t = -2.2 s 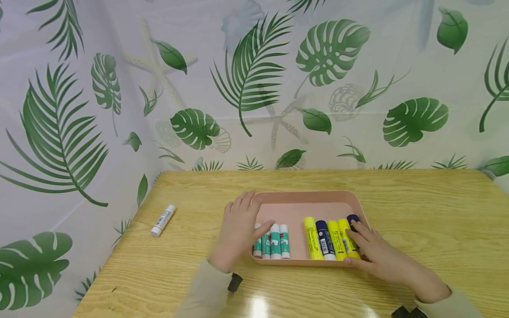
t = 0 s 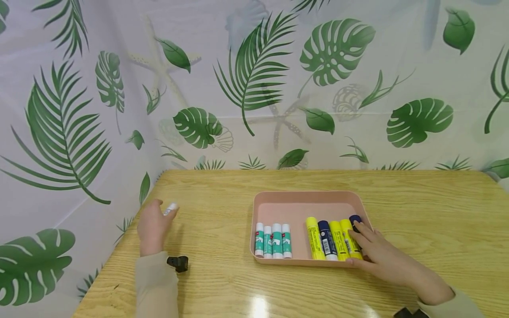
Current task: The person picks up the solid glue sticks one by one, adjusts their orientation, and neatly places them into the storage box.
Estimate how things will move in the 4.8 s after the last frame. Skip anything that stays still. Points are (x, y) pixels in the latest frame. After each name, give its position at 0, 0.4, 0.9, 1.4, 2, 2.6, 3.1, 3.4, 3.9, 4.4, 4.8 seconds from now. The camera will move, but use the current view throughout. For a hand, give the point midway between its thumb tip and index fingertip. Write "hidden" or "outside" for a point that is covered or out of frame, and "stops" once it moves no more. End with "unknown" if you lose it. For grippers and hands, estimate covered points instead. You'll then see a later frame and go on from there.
white glue stick: (166, 216) (166, 216) (167, 217) (175, 219) (183, 221) (183, 226) (183, 227) (184, 221) (191, 214) (222, 211) (253, 214)
left hand: (184, 202) (182, 211) (183, 216) (188, 216) (195, 219) (196, 223) (198, 220) (199, 213) (206, 208) (234, 207) (261, 211)

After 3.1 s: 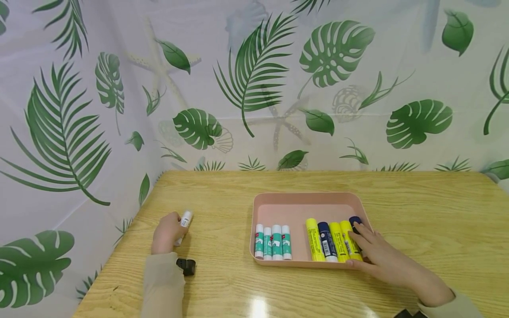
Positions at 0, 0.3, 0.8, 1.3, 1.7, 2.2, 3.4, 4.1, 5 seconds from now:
white glue stick: (183, 228) (184, 222) (191, 215) (221, 212) (252, 215) (279, 221) (298, 240) stops
left hand: (197, 221) (198, 215) (206, 209) (233, 208) (260, 213) (286, 220) (304, 236) (305, 240) (289, 231)

